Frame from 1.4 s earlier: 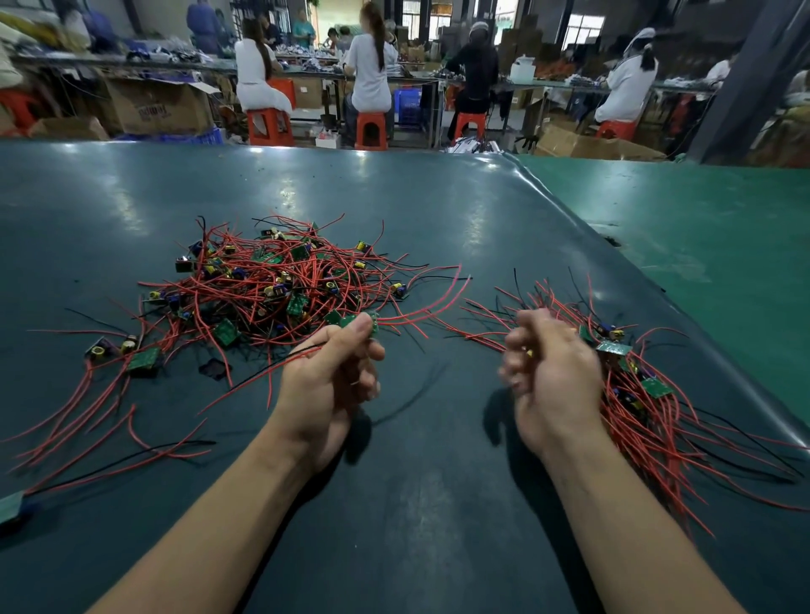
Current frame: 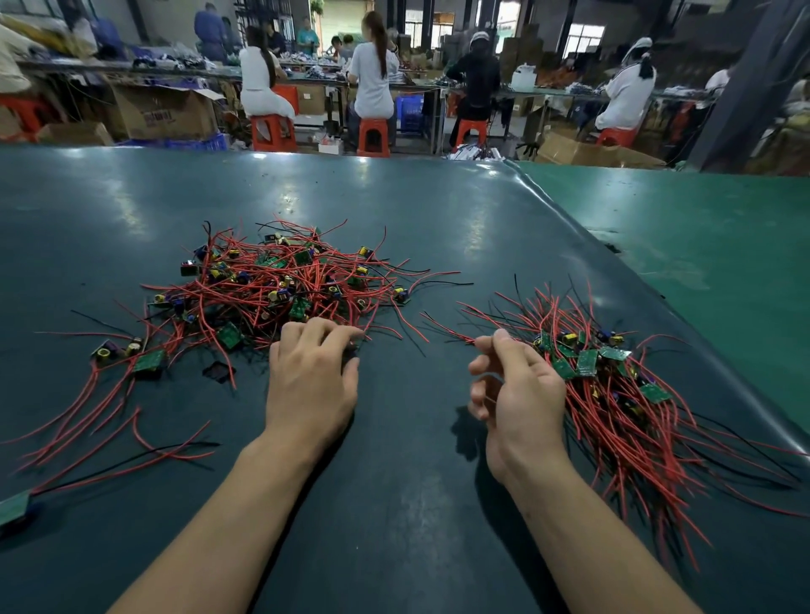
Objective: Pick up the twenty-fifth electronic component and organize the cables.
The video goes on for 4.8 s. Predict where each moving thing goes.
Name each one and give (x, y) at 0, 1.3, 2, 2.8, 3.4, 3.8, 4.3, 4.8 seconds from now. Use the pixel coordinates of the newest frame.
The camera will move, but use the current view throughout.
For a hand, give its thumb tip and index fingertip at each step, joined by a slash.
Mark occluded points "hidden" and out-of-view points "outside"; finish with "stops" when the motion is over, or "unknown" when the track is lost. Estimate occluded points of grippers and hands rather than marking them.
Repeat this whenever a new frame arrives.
small circuit board with yellow transformer and wires: (348, 344) (423, 357) (354, 327) (342, 345) stops
small circuit board with blue capacitor and wires: hidden hidden hidden hidden (300, 308) (424, 366) (430, 344) (418, 355)
left hand: (353, 360)/(357, 335) (413, 359)/(407, 354) (350, 343)/(354, 329) (321, 352)/(293, 299) (307, 312)/(279, 295) (410, 359)/(419, 356) (426, 359)/(411, 373) (413, 360)/(414, 359)
right hand: (495, 332)/(476, 345) (432, 338)/(416, 359) (424, 358)/(415, 370) (424, 361)/(414, 375) (423, 360)/(413, 375) (433, 347)/(418, 351) (441, 344)/(431, 334) (420, 348)/(437, 357)

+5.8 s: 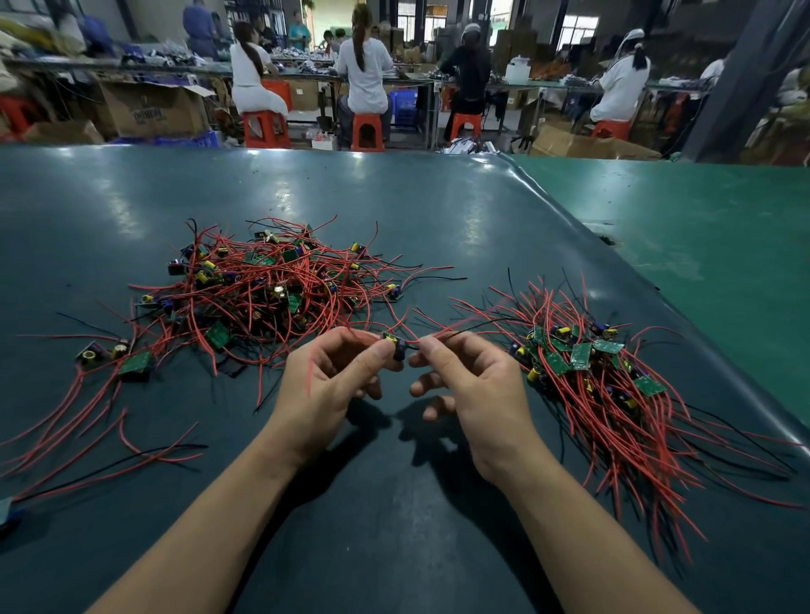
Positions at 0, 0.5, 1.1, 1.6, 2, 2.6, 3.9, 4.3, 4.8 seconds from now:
small circuit board with blue capacitor and wires: (395, 347) (410, 378) (401, 385) (403, 385) (401, 367) (405, 378) (391, 379) (435, 356) (414, 406)
left hand: (389, 347)/(387, 353) (404, 366)/(400, 387) (400, 374)/(386, 397) (401, 378)/(388, 399) (394, 359)/(386, 378) (403, 374)/(384, 393) (393, 354)/(408, 370) (406, 381)/(435, 363) (422, 387)/(423, 395)
right hand: (420, 343)/(420, 348) (411, 358)/(395, 355) (470, 325)/(473, 314) (489, 320)/(488, 296) (471, 318)/(468, 324) (439, 329)/(434, 344) (418, 339)/(389, 361) (470, 315)/(447, 320) (424, 346)/(411, 346)

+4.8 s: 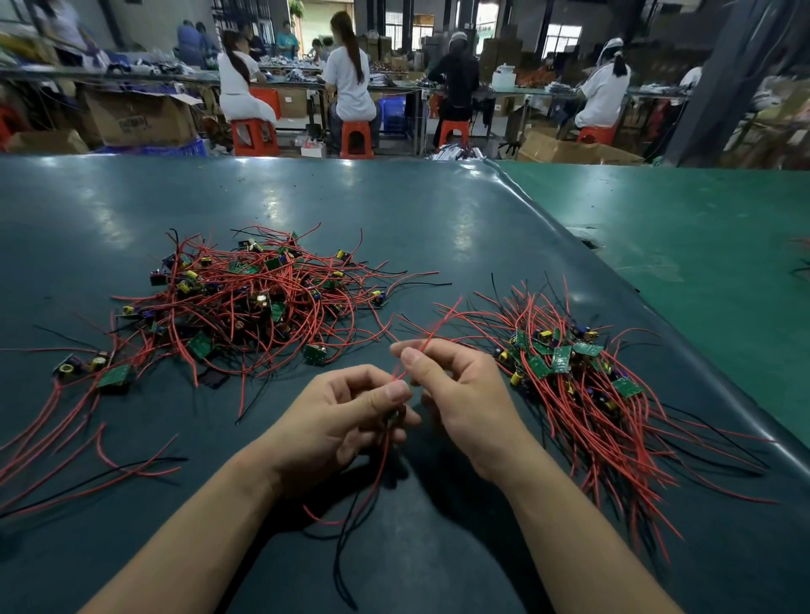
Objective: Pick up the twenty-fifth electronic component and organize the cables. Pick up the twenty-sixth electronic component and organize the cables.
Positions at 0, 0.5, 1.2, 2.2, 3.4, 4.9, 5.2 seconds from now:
small circuit board with yellow transformer and wires: (314, 353) (314, 353) (314, 353) (314, 353) (314, 353) (361, 342) (397, 348)
small circuit board with blue capacitor and wires: (396, 413) (400, 426) (391, 438) (394, 434) (381, 378) (612, 348) (612, 348)
left hand: (403, 394)/(405, 401) (413, 403)/(422, 412) (419, 432)/(404, 431) (413, 420)/(401, 425) (374, 357)/(400, 365) (361, 351)/(351, 335) (394, 365)/(391, 352)
right hand: (406, 352)/(393, 352) (399, 360)/(383, 368) (450, 336)/(445, 320) (455, 324)/(458, 341) (355, 399)/(365, 416) (398, 348)/(384, 371) (396, 356)/(391, 357)

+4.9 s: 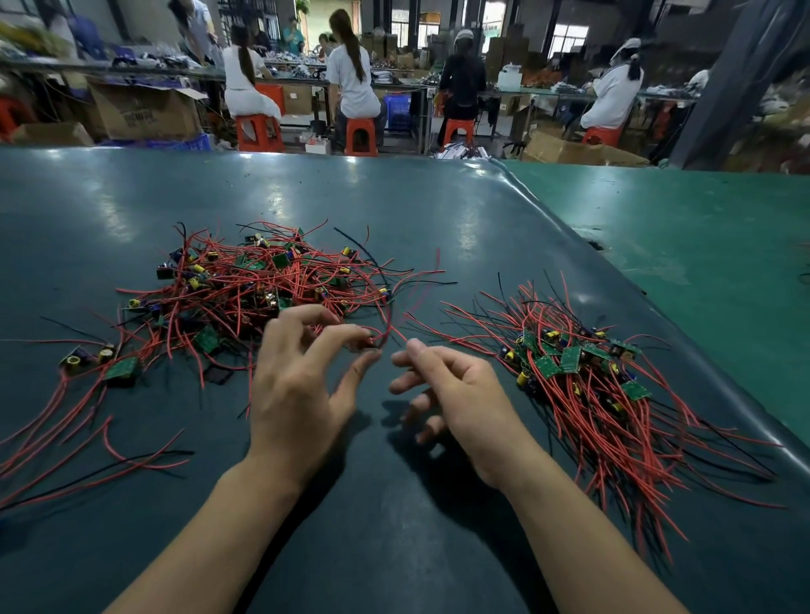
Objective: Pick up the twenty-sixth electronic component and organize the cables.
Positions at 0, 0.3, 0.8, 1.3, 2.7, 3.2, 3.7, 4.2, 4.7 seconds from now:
small circuit board with yellow transformer and wires: (370, 339) (406, 345) (409, 377) (370, 359) (407, 376) (407, 379) (405, 381) (410, 383) (410, 385)
left hand: (370, 348)/(359, 332) (403, 363)/(400, 349) (403, 377)/(407, 373) (341, 338)/(348, 344) (419, 389)/(410, 374) (418, 394)/(409, 378) (417, 394)/(408, 382) (422, 397)/(415, 384) (422, 400)/(415, 387)
right hand: (406, 346)/(392, 368) (404, 353)/(400, 355) (404, 358)/(397, 356) (411, 358)/(416, 360) (482, 323)/(474, 332) (441, 338)/(434, 353) (451, 331)/(437, 353) (437, 345)/(427, 367) (475, 333)/(476, 354)

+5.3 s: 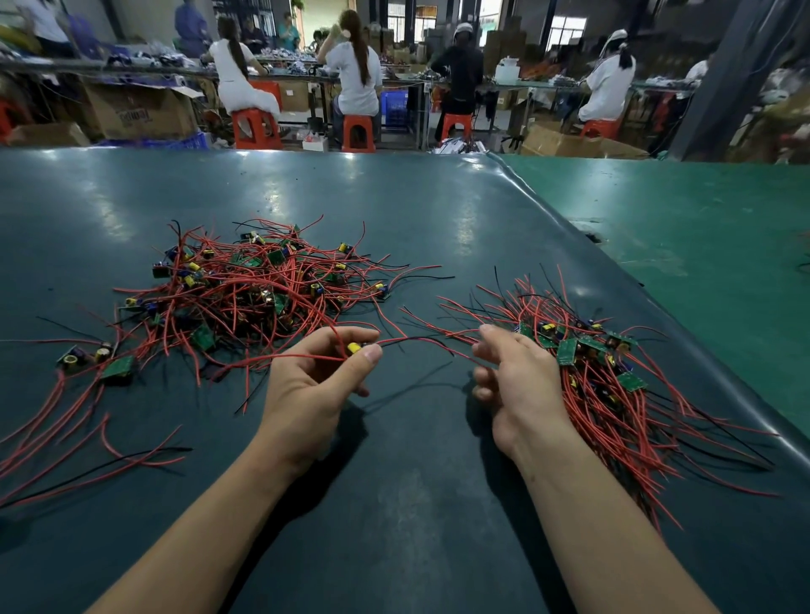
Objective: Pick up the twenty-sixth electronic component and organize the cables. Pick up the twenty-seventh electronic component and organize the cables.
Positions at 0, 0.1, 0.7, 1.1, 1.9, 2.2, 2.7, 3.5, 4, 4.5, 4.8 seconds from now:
small circuit board with yellow transformer and wires: (358, 349) (359, 349) (363, 365) (387, 403) (379, 375) (474, 300) (598, 328) stops
small green circuit board with red and black wires: hidden hidden hidden hidden hidden hidden hidden (424, 342) (398, 345) (392, 399) (384, 405)
left hand: (377, 350)/(379, 342) (377, 350)/(379, 340) (367, 336)/(378, 348) (422, 374)/(410, 399) (383, 353)/(402, 354) (330, 317)/(350, 330) (295, 352)/(275, 327) (392, 383)/(399, 386) (375, 343)/(399, 346) (401, 359)/(403, 402) (411, 375)/(413, 406)
right hand: (476, 329)/(480, 334) (461, 334)/(459, 338) (422, 321)/(398, 362) (418, 335)/(418, 343) (366, 376)/(374, 399) (452, 307)/(452, 291) (494, 315)/(470, 318) (430, 333)/(410, 369) (407, 345)/(410, 365) (393, 351)/(370, 368) (425, 329)/(411, 346)

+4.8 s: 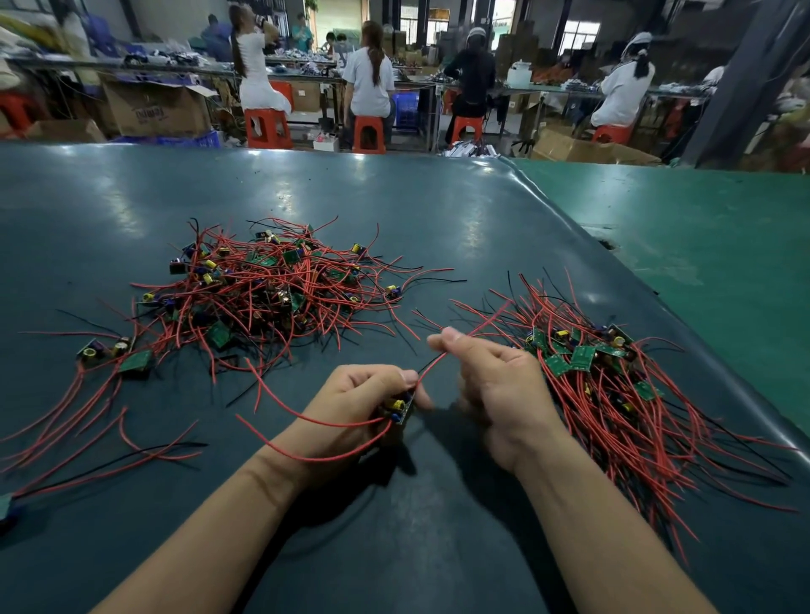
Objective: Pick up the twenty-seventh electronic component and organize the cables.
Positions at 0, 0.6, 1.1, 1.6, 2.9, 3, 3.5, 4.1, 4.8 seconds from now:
small green circuit board with red and black wires: (399, 408) (389, 407) (391, 428) (383, 346) (427, 367) (425, 366) (419, 376) (417, 377) (373, 335)
left hand: (427, 378)/(429, 410) (419, 383)/(419, 410) (421, 399)/(419, 433) (381, 339)/(389, 331) (435, 386)/(426, 369) (433, 383)/(424, 367) (424, 390)/(415, 381) (425, 391)/(413, 385) (365, 328)/(378, 345)
right hand: (441, 333)/(426, 349) (457, 317)/(425, 353) (465, 326)/(454, 335) (513, 299)/(488, 321) (468, 315)/(465, 340) (473, 312)/(468, 334) (513, 316)/(504, 330) (484, 317)/(477, 331) (389, 367)/(387, 348)

